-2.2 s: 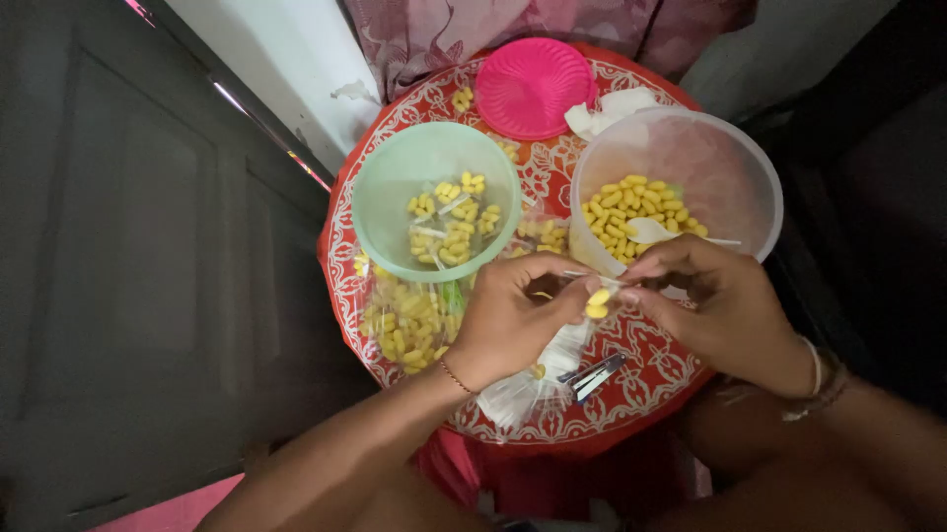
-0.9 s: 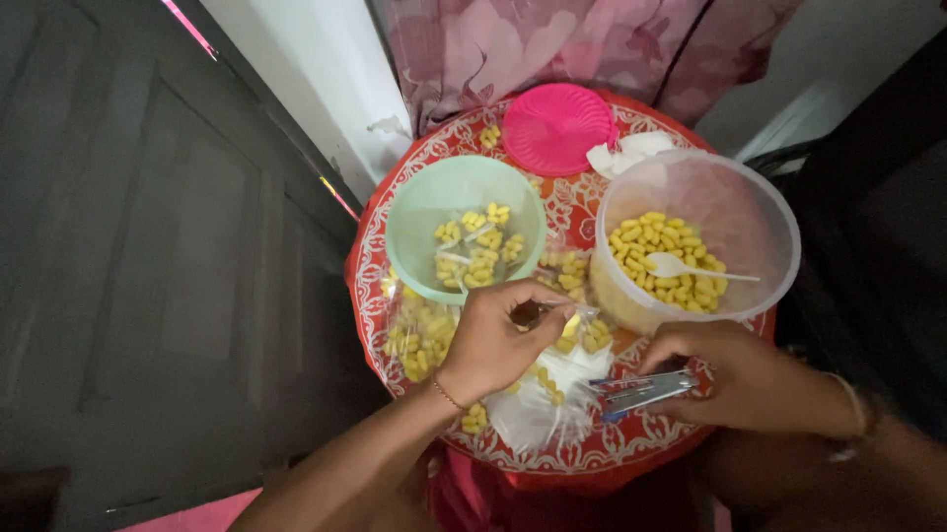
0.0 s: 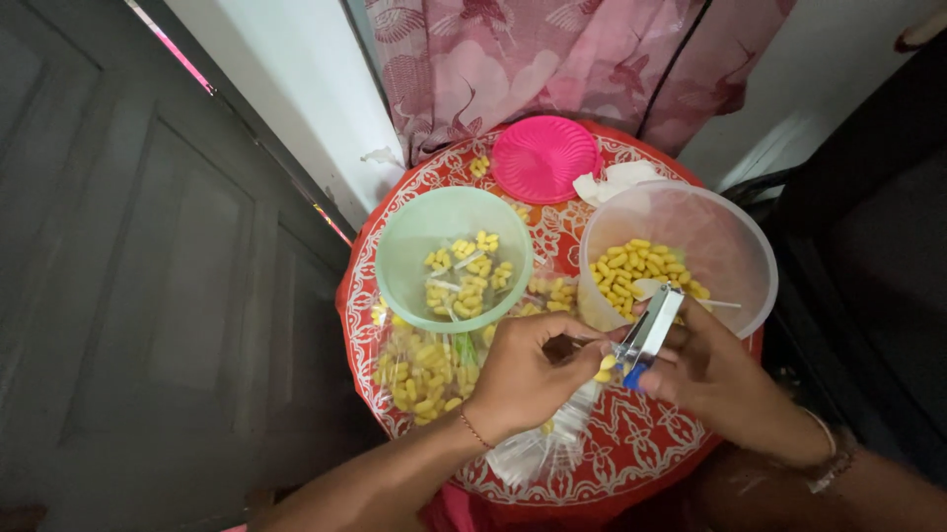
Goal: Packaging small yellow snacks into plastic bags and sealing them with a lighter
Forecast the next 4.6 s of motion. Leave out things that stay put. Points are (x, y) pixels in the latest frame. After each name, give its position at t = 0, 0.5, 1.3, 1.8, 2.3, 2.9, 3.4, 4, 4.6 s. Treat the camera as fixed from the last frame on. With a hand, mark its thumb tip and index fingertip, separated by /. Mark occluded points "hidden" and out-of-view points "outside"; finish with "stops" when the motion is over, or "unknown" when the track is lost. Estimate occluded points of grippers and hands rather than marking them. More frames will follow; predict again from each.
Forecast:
small metal and blue stapler: (651, 332) (650, 327) (657, 325) (658, 329) (656, 329) (672, 313) (674, 316) stops
small clear bag of yellow snacks: (607, 364) (609, 360) (609, 357) (610, 355) (608, 358) (600, 350) (597, 344) (606, 363) (609, 358)
left hand: (606, 345)/(605, 343) (604, 348)/(604, 344) (605, 345)/(605, 343) (605, 345)/(605, 346) (602, 347)/(605, 348) (616, 376)/(605, 318) (608, 364)/(612, 315) (613, 378)/(630, 336) (611, 375)/(629, 330)
right hand: (638, 380)/(635, 293) (625, 385)/(636, 317) (622, 378)/(637, 323) (617, 377)/(624, 331) (614, 375)/(627, 332) (626, 352)/(644, 318) (626, 353)/(643, 320) (629, 361)/(646, 320) (629, 361)/(644, 315)

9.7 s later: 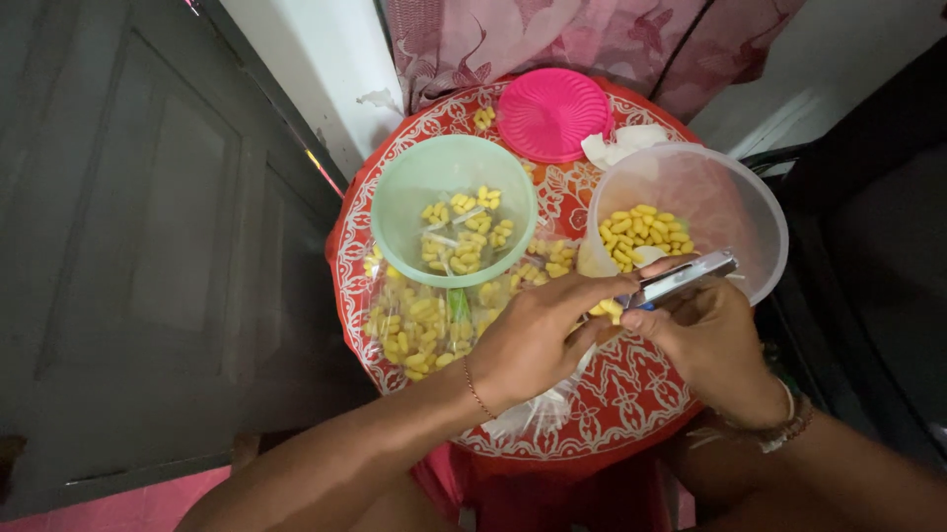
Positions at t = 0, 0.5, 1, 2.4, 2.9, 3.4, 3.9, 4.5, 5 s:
small metal and blue stapler: (685, 279) (701, 274) (643, 321) (596, 391) (611, 364) (599, 369) (653, 298) (657, 314) (654, 324)
small clear bag of yellow snacks: (607, 309) (543, 260) hidden hidden hidden hidden hidden hidden hidden
small clear bag of yellow snacks: hidden (544, 322) (544, 322) (544, 322) (549, 325) (556, 335) (593, 343) (611, 341) (594, 333)
left hand: (608, 321)/(634, 285) (538, 269)/(552, 236) (467, 217)/(436, 155) (533, 317)/(510, 330) (532, 317)/(521, 326) (547, 330)/(538, 328) (561, 349)/(559, 343) (569, 329)/(571, 328) (576, 325)/(574, 315)
right hand: (626, 314)/(645, 274) (643, 312)/(663, 267) (596, 373)/(596, 329) (615, 436)/(592, 390) (628, 399)/(602, 361) (607, 422)/(601, 382) (607, 355)/(619, 292) (627, 337)/(623, 310) (605, 340)/(606, 331)

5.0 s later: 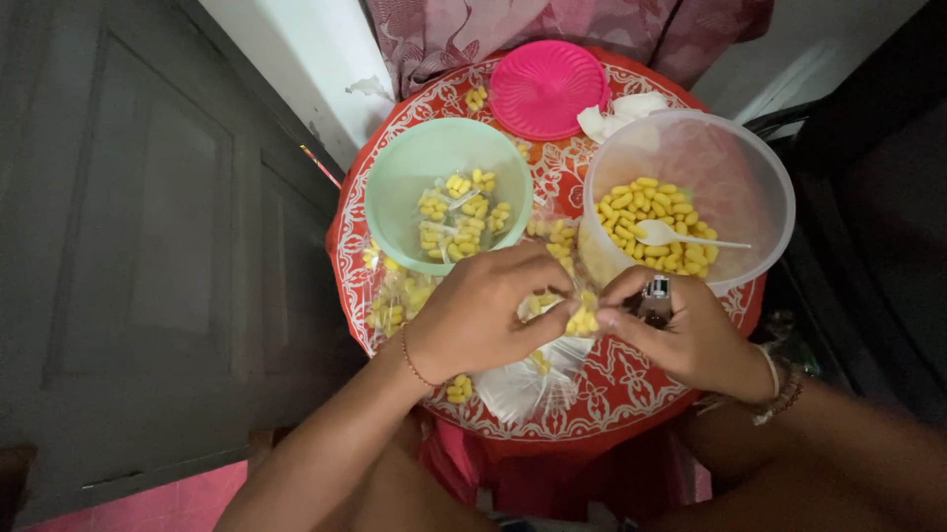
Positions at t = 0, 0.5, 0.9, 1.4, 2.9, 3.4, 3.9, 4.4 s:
small metal and blue stapler: (656, 300) (677, 291) (690, 277) (698, 276) (708, 278) (713, 271) (720, 267) (711, 279)
small clear bag of yellow snacks: (583, 315) (595, 313) (602, 307) (602, 312) (603, 281) stops
left hand: (572, 307)/(570, 296) (601, 295)/(593, 295) (602, 291)/(608, 279) (602, 293)/(571, 252) (590, 274)/(597, 262) (582, 268)/(587, 264) (585, 264)/(587, 258) (588, 262)/(587, 258)
right hand: (606, 319)/(607, 310) (613, 300)/(622, 295) (622, 291)/(641, 288) (629, 284)/(661, 258) (633, 271)/(639, 265) (638, 264)/(642, 262) stops

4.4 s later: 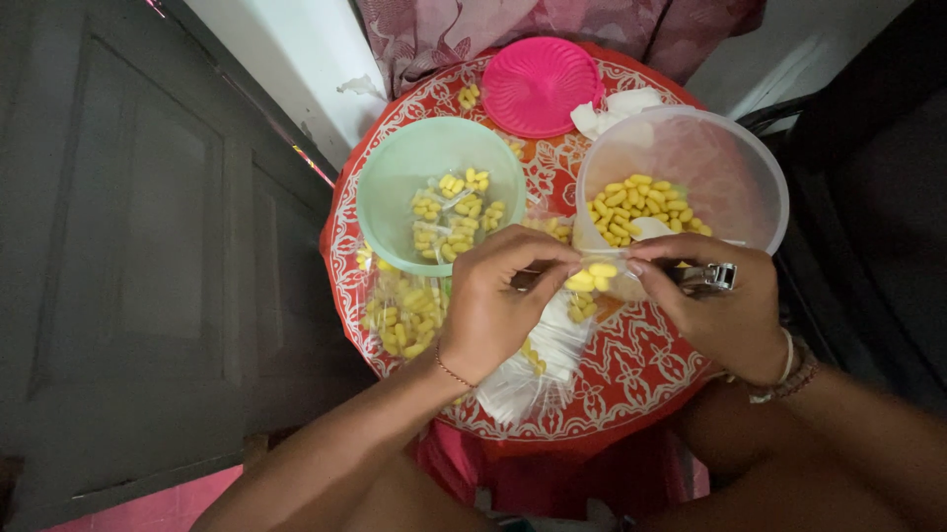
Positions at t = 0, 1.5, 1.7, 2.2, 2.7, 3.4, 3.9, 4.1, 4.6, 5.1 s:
small metal and blue stapler: (704, 278) (701, 272) (694, 272) (677, 278) (676, 282) (679, 284) (680, 282) (674, 285) stops
left hand: (580, 263)/(579, 258) (583, 270)/(577, 258) (579, 267)/(576, 258) (580, 270)/(581, 259) (566, 265)/(577, 264) (569, 259)/(574, 261) (573, 261)/(584, 255) (559, 269)/(582, 256) (566, 271)/(582, 254) (568, 270)/(582, 255)

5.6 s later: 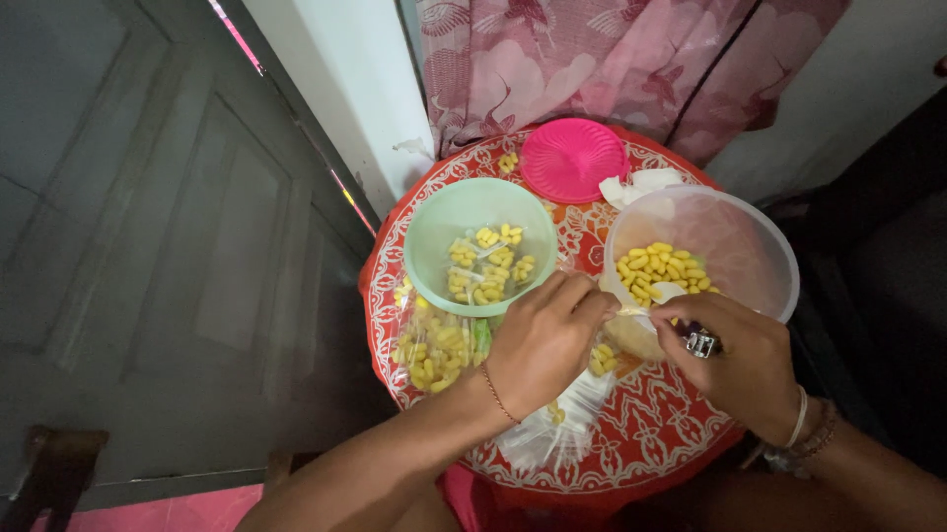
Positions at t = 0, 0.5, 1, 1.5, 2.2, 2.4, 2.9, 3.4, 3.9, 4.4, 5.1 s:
small metal and blue stapler: (695, 340) (703, 339) (724, 333) (737, 321) (713, 346) (715, 344) (703, 346) (708, 341) (714, 336) (710, 335) (718, 328)
small clear bag of yellow snacks: (630, 313) (634, 320) (631, 331) (630, 336) (633, 344) (635, 345) (632, 344) (633, 343) (637, 343) (636, 346) (643, 339)
left hand: (600, 314)/(608, 310) (613, 315)/(611, 310) (612, 322)/(616, 318) (609, 320)/(617, 318) (624, 339)/(631, 332) (629, 346)/(639, 331) (617, 335)/(624, 332) (629, 338)/(630, 332) (631, 335)/(635, 326) (629, 334)/(627, 331) (636, 339)/(643, 322)
right hand: (663, 323)/(658, 315) (658, 324)/(659, 318) (660, 334)/(661, 321) (665, 329)/(671, 324) (650, 345)/(653, 341) (658, 342)/(654, 337) (649, 343)/(647, 338) (647, 336)/(652, 339) (654, 333)/(660, 332) (650, 334)/(655, 334) (661, 328)/(666, 327)

